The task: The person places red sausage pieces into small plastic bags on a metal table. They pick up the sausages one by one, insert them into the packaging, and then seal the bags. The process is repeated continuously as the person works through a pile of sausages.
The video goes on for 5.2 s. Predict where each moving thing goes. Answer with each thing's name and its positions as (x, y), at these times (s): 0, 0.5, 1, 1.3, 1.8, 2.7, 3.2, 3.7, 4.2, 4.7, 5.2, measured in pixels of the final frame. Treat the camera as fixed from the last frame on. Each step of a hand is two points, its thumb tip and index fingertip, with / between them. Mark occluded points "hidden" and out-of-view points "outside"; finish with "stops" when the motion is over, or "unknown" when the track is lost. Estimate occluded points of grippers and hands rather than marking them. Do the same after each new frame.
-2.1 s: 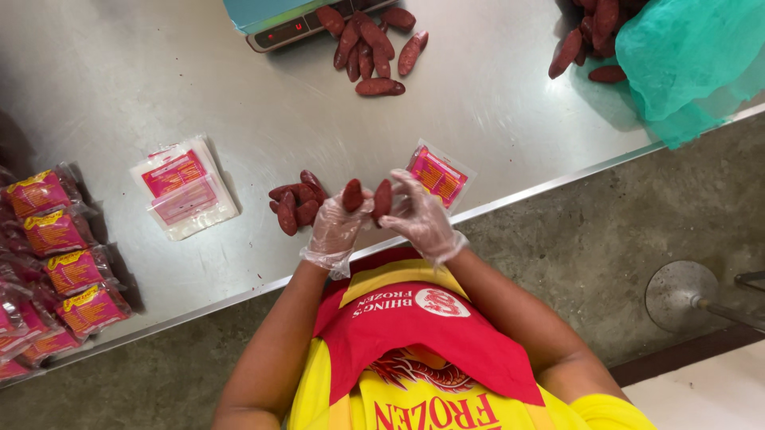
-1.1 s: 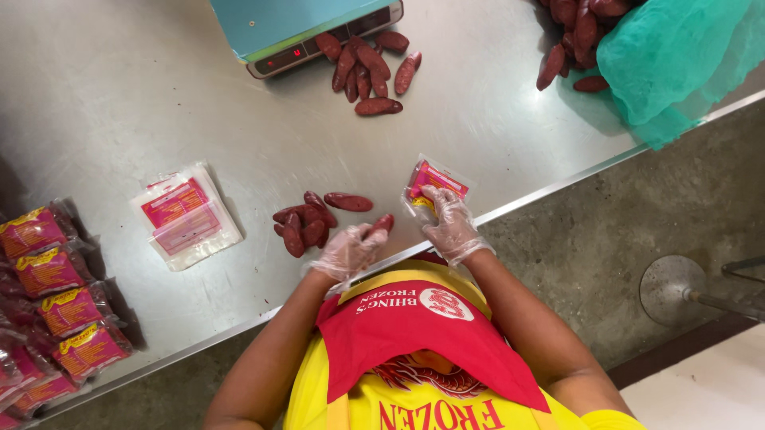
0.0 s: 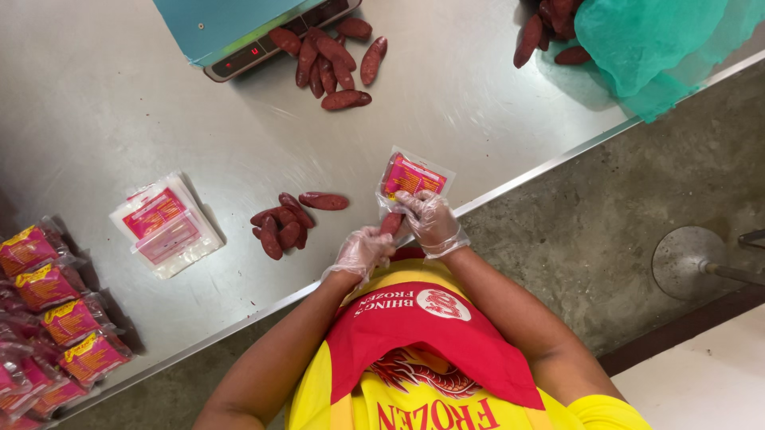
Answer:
pink-labelled plastic bag: (414, 180) (413, 179) (414, 180) (417, 188) (419, 186) (419, 187) (414, 189) (405, 182) (404, 157) (398, 151) (406, 191)
red sausage piece: (324, 201) (324, 201) (324, 201) (337, 208) (400, 228) hidden hidden hidden hidden hidden hidden
red sausage piece: (270, 238) (270, 238) (270, 238) (270, 238) (270, 238) (270, 238) (273, 238) (373, 231) hidden hidden hidden
left hand: (391, 238)/(389, 234) (392, 220)/(393, 226) (351, 212)/(351, 202) (327, 213)/(331, 191) (393, 230)/(385, 216) (419, 219)/(424, 217) (291, 238)/(263, 232) (369, 238)/(375, 239) (397, 214)/(395, 213) (404, 198)/(401, 196) (365, 231)/(361, 225)
right hand: (404, 210)/(398, 196) (395, 219)/(388, 203) (413, 213)/(395, 193) (407, 215)/(407, 180) (426, 211)/(420, 177) (416, 237)/(404, 212) (439, 189)/(434, 191) (431, 186)/(418, 184) (382, 181)/(366, 171) (376, 200)/(355, 185) (407, 141)/(398, 136)

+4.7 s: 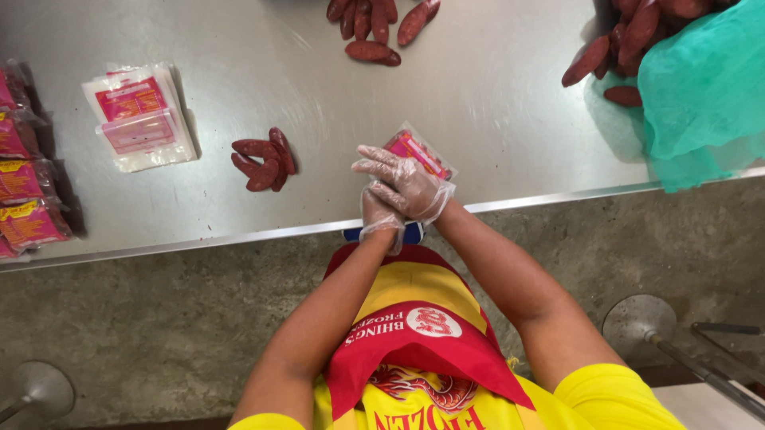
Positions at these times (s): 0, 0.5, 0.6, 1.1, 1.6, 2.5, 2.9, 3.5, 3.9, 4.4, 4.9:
pink-labelled plastic bag: (416, 158) (412, 187) (412, 188) (429, 179) (422, 184) (429, 185) (425, 186) (420, 183) (431, 183) (440, 191) (434, 189)
red sausage piece: (263, 176) (263, 176) (291, 192) (310, 222) (395, 223) hidden hidden hidden hidden hidden hidden
red sausage piece: hidden hidden hidden (281, 191) (281, 191) (326, 200) (389, 237) hidden hidden hidden hidden
red sausage piece: (246, 166) (246, 166) (246, 166) (246, 166) (246, 166) (246, 166) (246, 166) (246, 166) (288, 212) (390, 240) hidden
left hand: (401, 189)/(399, 185) (352, 211)/(349, 202) (307, 201)/(298, 181) (317, 236)/(308, 220) (393, 223)/(403, 210) (328, 214)/(313, 192) (382, 244)/(386, 243) (388, 193)/(399, 190) (280, 212)/(293, 193) (375, 245)/(383, 217) (415, 222)/(420, 220)
right hand: (374, 190)/(357, 168) (426, 135)/(418, 125) (411, 165)/(423, 141) (417, 209)/(421, 190) (404, 219)/(408, 209) (407, 217)/(416, 193) (401, 214)/(400, 195) (391, 218)/(385, 200) (422, 210)/(414, 184) (429, 230)/(433, 211) (422, 235)/(427, 232)

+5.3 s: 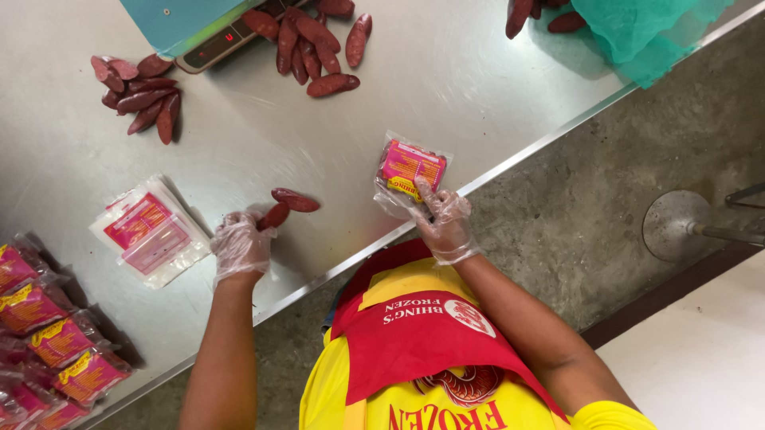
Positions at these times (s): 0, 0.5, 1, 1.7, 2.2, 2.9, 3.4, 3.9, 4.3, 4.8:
pink-labelled plastic bag: (411, 170) (410, 170) (406, 167) (411, 165) (412, 168) (445, 172) (455, 158) (470, 120) (497, 148) (467, 120)
red sausage piece: (274, 216) (398, 211) hidden hidden hidden hidden hidden hidden hidden hidden
red sausage piece: (295, 199) (295, 199) (294, 197) (394, 201) hidden hidden hidden hidden hidden hidden
left hand: (272, 233)/(260, 220) (393, 223)/(400, 212) (297, 219)/(307, 189) (400, 209)/(401, 196) (387, 188)/(383, 168) (420, 168)/(431, 160) (455, 178)/(435, 152) (452, 127)/(438, 125) (494, 138)/(503, 98) (442, 86)/(468, 93)
right hand: (415, 213)/(418, 183) (414, 212)/(407, 191) (407, 213)/(406, 183) (402, 200)/(397, 182) (413, 200)/(399, 175) (470, 172)/(452, 153) (472, 153)/(456, 136) (489, 98)/(459, 78) (497, 115)/(456, 142) (476, 101)/(475, 95)

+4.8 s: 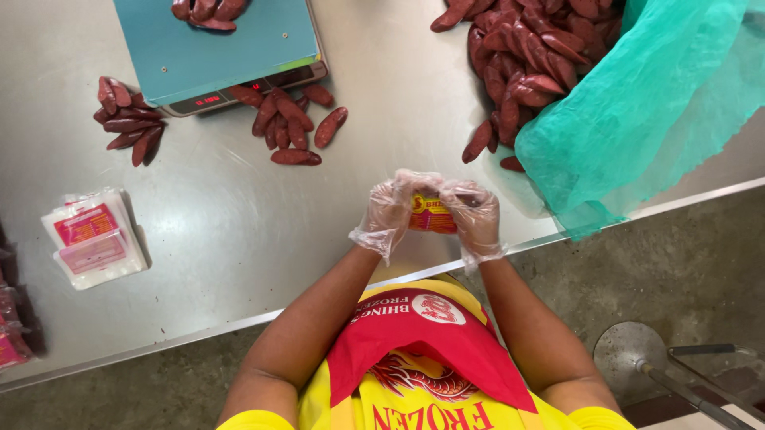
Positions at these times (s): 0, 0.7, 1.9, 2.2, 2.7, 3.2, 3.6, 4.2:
pink-labelled plastic bag: (432, 211) (396, 233) (381, 246) (330, 269) (58, 300) (19, 317) stops
bunch of red sausage pieces: (130, 118) (130, 118) (130, 118) (130, 118) (130, 118) (130, 118) (88, 72) (178, 156)
left hand: (413, 181)/(435, 190) (390, 238)/(390, 241) (371, 263)/(361, 246) (316, 288)/(306, 268) (18, 332)/outside outside (140, 79)/(126, 60) (251, 182)/(243, 169)
right hand: (443, 197)/(443, 192) (429, 242)/(423, 237) (380, 244)/(379, 223) (316, 264)/(309, 238) (246, 277)/(247, 267) (280, 236)/(275, 218) (308, 224)/(309, 194) (305, 218)/(303, 192)

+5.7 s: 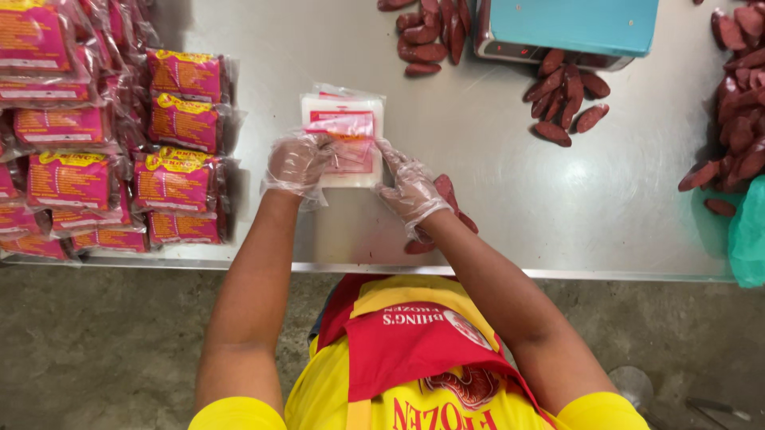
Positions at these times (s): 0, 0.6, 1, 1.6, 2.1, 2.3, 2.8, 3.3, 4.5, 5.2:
pink-labelled plastic bag: (342, 139) (344, 138) (362, 156) (389, 150) (403, 120) (429, 125) (486, 162) (526, 213) (546, 230) (537, 232)
red sausage piece: hidden hidden hidden hidden hidden hidden hidden hidden (418, 196) (442, 228)
left hand: (334, 147)/(328, 141) (322, 105)/(317, 103) (341, 131)/(335, 133) (379, 176)/(374, 150) (372, 157)/(386, 133) (404, 138)/(413, 128) (410, 190)/(408, 169) (417, 180)/(408, 175) (458, 225)/(453, 212) (438, 232)/(443, 231)
right hand: (377, 188)/(378, 139) (371, 194)/(370, 149) (414, 140)/(413, 111) (381, 174)/(385, 186) (439, 143)/(448, 150) (464, 147)/(468, 156) (483, 177)/(481, 162) (481, 217)/(489, 210) (478, 230)/(483, 209) (478, 231)/(489, 210)

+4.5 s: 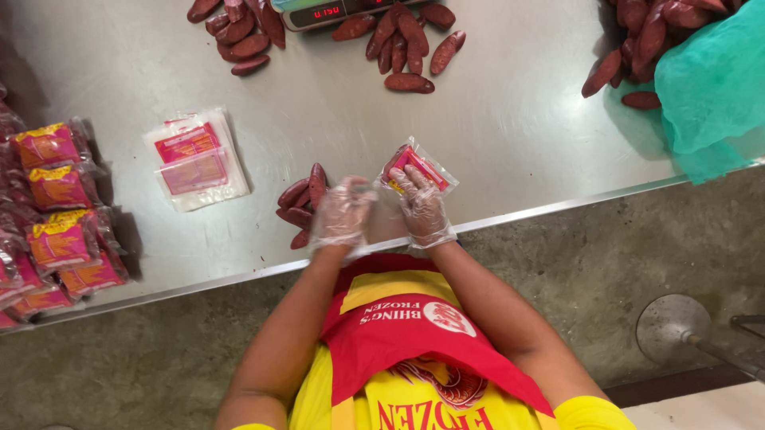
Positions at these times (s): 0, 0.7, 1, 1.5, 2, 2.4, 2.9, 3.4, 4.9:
pink-labelled plastic bag: (415, 171) (412, 175) (411, 173) (412, 176) (410, 177) (410, 178) (403, 178) (406, 180) (399, 183)
red sausage piece: (317, 185) (374, 207) (388, 197) hidden hidden hidden hidden hidden hidden
red sausage piece: hidden (332, 212) (332, 212) (332, 212) (332, 212) (336, 196) (380, 215) hidden hidden
red sausage piece: hidden hidden hidden hidden hidden hidden (303, 246) (303, 246) (380, 226)
left hand: (370, 198)/(364, 187) (364, 212)/(374, 209) (389, 198)/(391, 203) (306, 229)/(312, 206) (311, 242)/(305, 223) (355, 200)/(345, 191) (390, 224)/(376, 201) (390, 212)/(388, 206) (376, 231)/(384, 232)
right hand: (403, 195)/(394, 172) (405, 196)/(403, 171) (397, 200)/(394, 178) (411, 201)/(399, 173) (408, 200)/(403, 174) (403, 202)/(405, 174) (404, 215)/(404, 182) (399, 224)/(389, 200) (424, 185)/(413, 179)

